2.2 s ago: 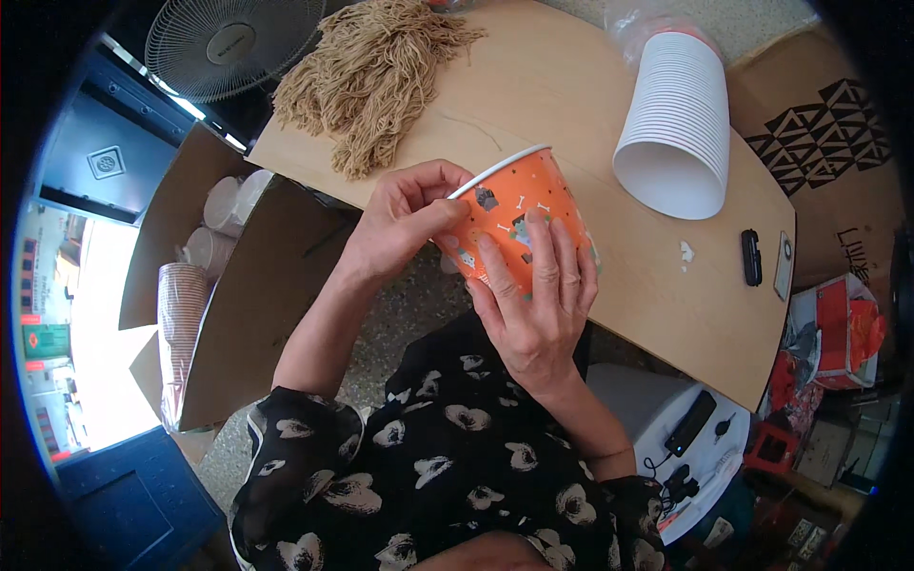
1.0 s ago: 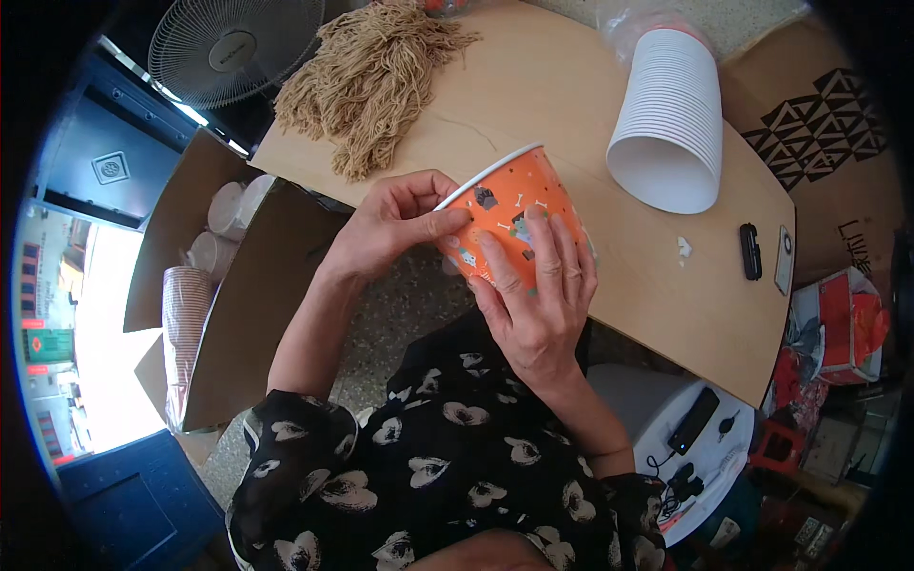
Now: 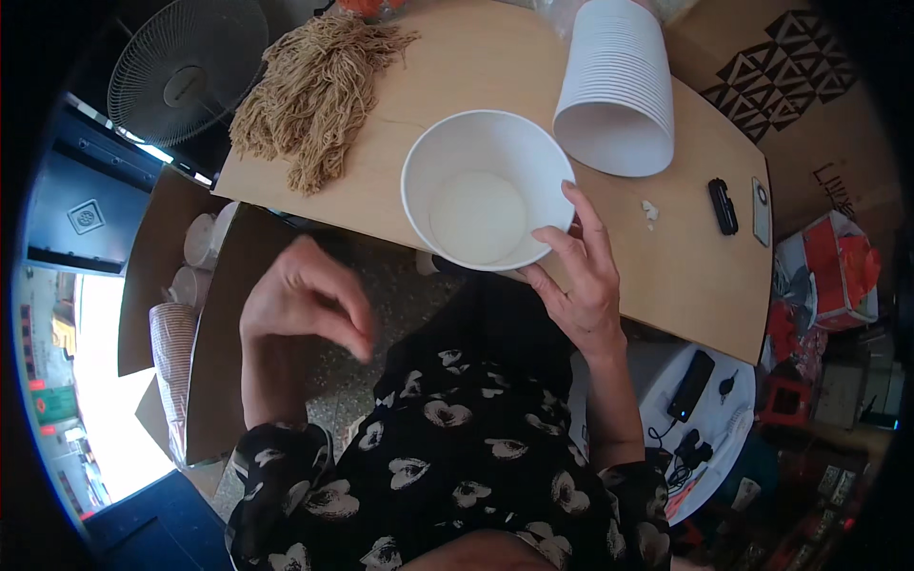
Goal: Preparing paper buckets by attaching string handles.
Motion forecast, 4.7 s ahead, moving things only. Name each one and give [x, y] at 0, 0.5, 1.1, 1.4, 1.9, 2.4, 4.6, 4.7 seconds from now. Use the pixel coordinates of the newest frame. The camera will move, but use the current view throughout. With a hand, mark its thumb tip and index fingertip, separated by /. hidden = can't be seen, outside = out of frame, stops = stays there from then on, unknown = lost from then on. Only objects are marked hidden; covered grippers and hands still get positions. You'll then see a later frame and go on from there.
orange printed paper bucket: [487, 191] [506, 149] [516, 148] [516, 148] [512, 154] [512, 154] [524, 161] [524, 161]
single tan string: [406, 125] [406, 125] [428, 155] [385, 257] [489, 274] [512, 282] [419, 199] [418, 199]
left hand: [376, 334]/[368, 322] [382, 155]/[381, 146] [427, 162]/[424, 153] [435, 320]/[438, 313] [474, 274]/[488, 268] [506, 295]/[504, 287] [453, 184]/[451, 172] [454, 184]/[453, 172]
right hand: [526, 266]/[539, 232] [538, 222]/[552, 191] [554, 224]/[565, 183] [553, 218]/[559, 181] [512, 291]/[509, 270] [526, 282]/[529, 272] [576, 213]/[577, 199] [576, 214]/[576, 200]

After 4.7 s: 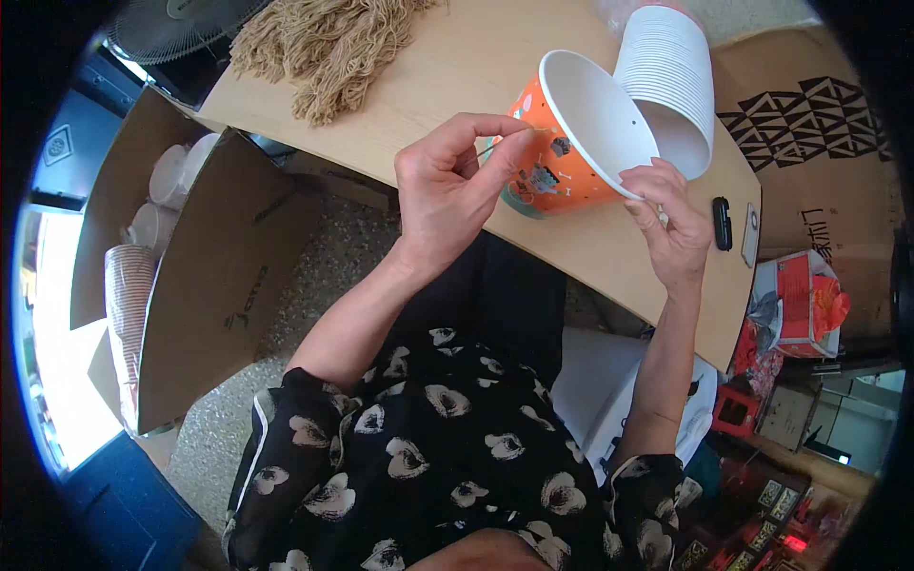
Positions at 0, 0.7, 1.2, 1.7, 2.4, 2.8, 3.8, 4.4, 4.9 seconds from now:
orange printed paper bucket: [580, 137] [579, 136] [576, 136] [594, 131] stops
single tan string: [490, 147] [492, 151] [478, 163] [465, 172] [492, 164] [395, 147] [642, 108] [547, 149] [547, 155]
left hand: [522, 141]/[520, 128] [523, 145]/[522, 134] [512, 156]/[514, 143] [489, 172]/[491, 157] [470, 177]/[473, 162] [367, 148]/[378, 137] [650, 108]/[655, 111] [554, 99]/[562, 86] [545, 153]/[533, 163]
right hand: [623, 202]/[627, 189] [619, 205]/[623, 192] [606, 219]/[607, 203] [538, 174]/[521, 152] [539, 150]/[534, 148] [543, 152]/[543, 151] [538, 150]/[541, 143] [561, 151]/[562, 151] [567, 150]/[567, 147]

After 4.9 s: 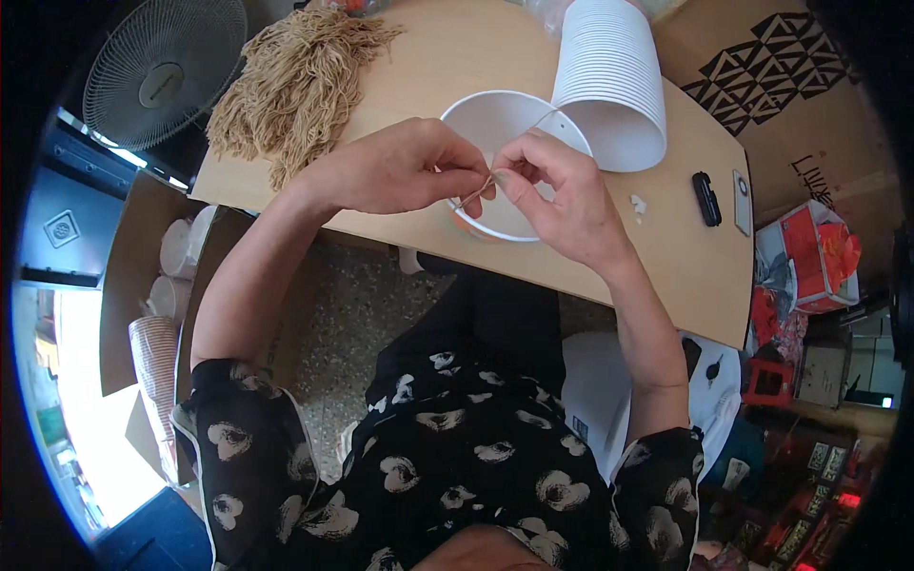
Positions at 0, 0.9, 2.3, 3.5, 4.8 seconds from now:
single tan string: [486, 186] [506, 179] [516, 168] [488, 163] [478, 160]
left hand: [481, 185]/[477, 194] [483, 207]/[485, 195] [492, 189]/[502, 183] [478, 169]/[481, 146] [469, 150]/[469, 130]
right hand: [502, 176]/[503, 173] [539, 170]/[537, 176] [534, 149]/[523, 153] [496, 148]/[492, 161] [494, 175]/[499, 155]

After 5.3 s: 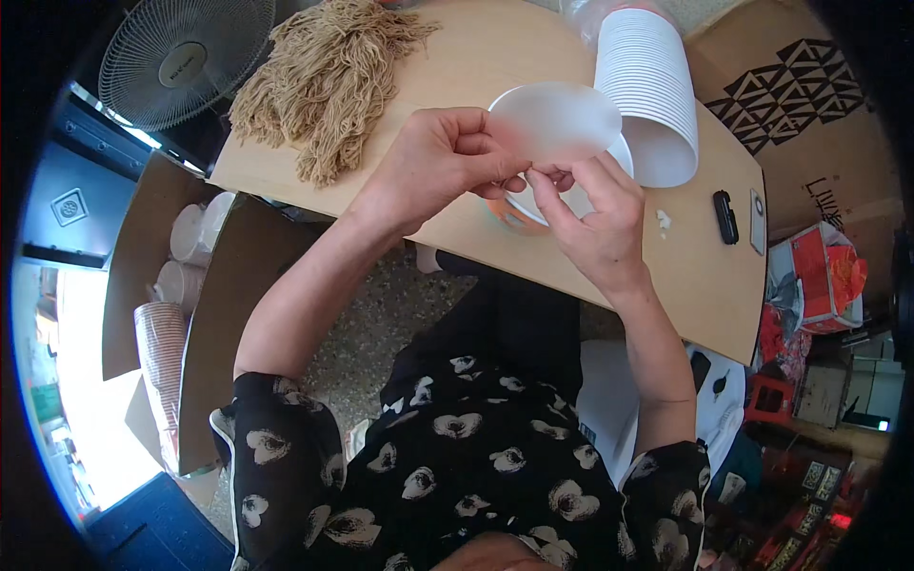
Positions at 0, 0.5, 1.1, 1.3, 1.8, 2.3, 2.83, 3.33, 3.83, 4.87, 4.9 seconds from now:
single tan string: [526, 173] [531, 154] [535, 157] [537, 158] [538, 159] [531, 154] [529, 164] [528, 160] [534, 159] [544, 149] [547, 151]
right hand: [537, 176]/[543, 166] [540, 173]/[545, 166] [541, 173]/[542, 170] [540, 171]/[539, 171] [546, 159]/[541, 168] [545, 160]/[539, 149] [538, 180]/[538, 174] [541, 166]/[536, 153] [549, 157]/[546, 154] [565, 153]/[567, 150] [569, 150]/[570, 148]

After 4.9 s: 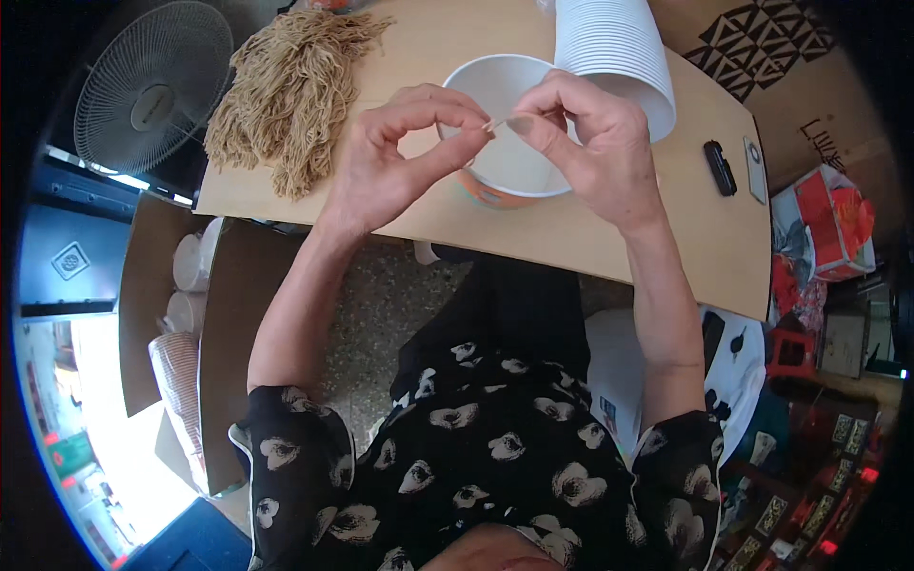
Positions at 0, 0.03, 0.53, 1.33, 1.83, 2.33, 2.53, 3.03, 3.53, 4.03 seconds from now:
orange printed paper bucket: [511, 133] [511, 133] [511, 133] [511, 133] [462, 123] [462, 99] stops
single tan string: [496, 124] [498, 125] [533, 126] [555, 149] [552, 262] [480, 178] [467, 215] [445, 225] [454, 223] [441, 179]
left hand: [474, 143]/[480, 129] [475, 146]/[480, 133] [478, 186]/[489, 165] [467, 168]/[467, 149] [441, 62]/[466, 43] [581, 280]/[592, 200] [531, 338]/[547, 246] [498, 277]/[495, 275] [505, 273]/[504, 271] [504, 258]/[503, 256]
right hand: [517, 124]/[519, 121] [519, 121]/[522, 118] [592, 76]/[587, 77] [661, 152]/[658, 145] [611, 323]/[607, 320] [541, 299]/[531, 295] [525, 290]/[517, 293] [538, 253]/[530, 257] [541, 243]/[540, 287] [657, 185]/[665, 181]

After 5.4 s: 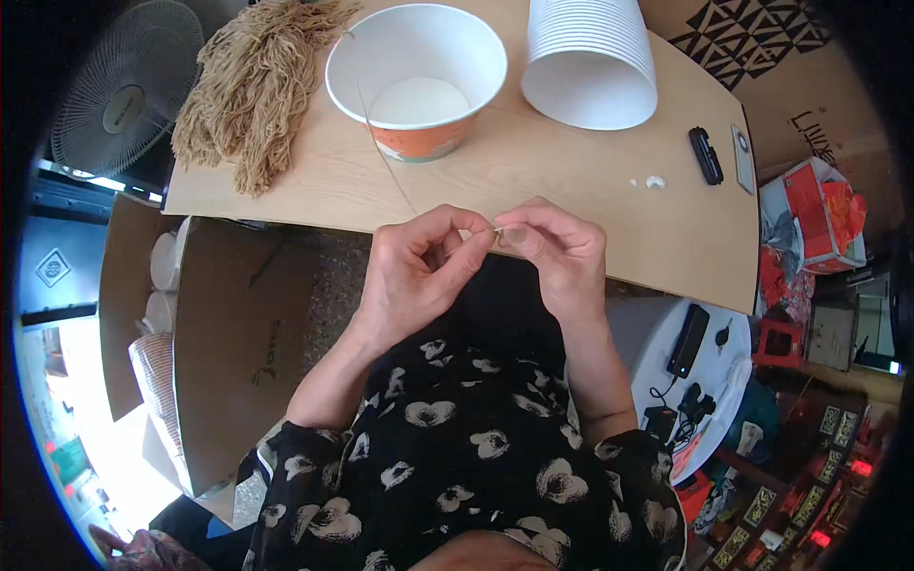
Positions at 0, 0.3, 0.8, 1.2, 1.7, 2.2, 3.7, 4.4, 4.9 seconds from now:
orange printed paper bucket: [417, 81] [417, 81] [416, 78] [420, 100] [418, 91] [416, 91] [433, 87] [425, 93] [424, 101]
single tan string: [398, 186] [405, 181] [367, 156] [378, 156] [391, 156] [386, 159] [370, 151] [386, 54] [452, 41]
left hand: [481, 237]/[479, 235] [483, 241]/[483, 234] [314, 198]/[314, 184] [222, 124]/[213, 106] [390, 169]/[384, 162] [396, 156]/[388, 155] [366, 158]/[361, 147] outside [463, 22]/[477, 23]
right hand: [506, 233]/[498, 217] [504, 228]/[506, 235] [533, 74]/[510, 50] [472, 152]/[468, 133] [449, 134]/[445, 118] [444, 140]/[441, 125] [412, 130]/[409, 128] [418, 114]/[417, 110] [432, 105]/[431, 96]

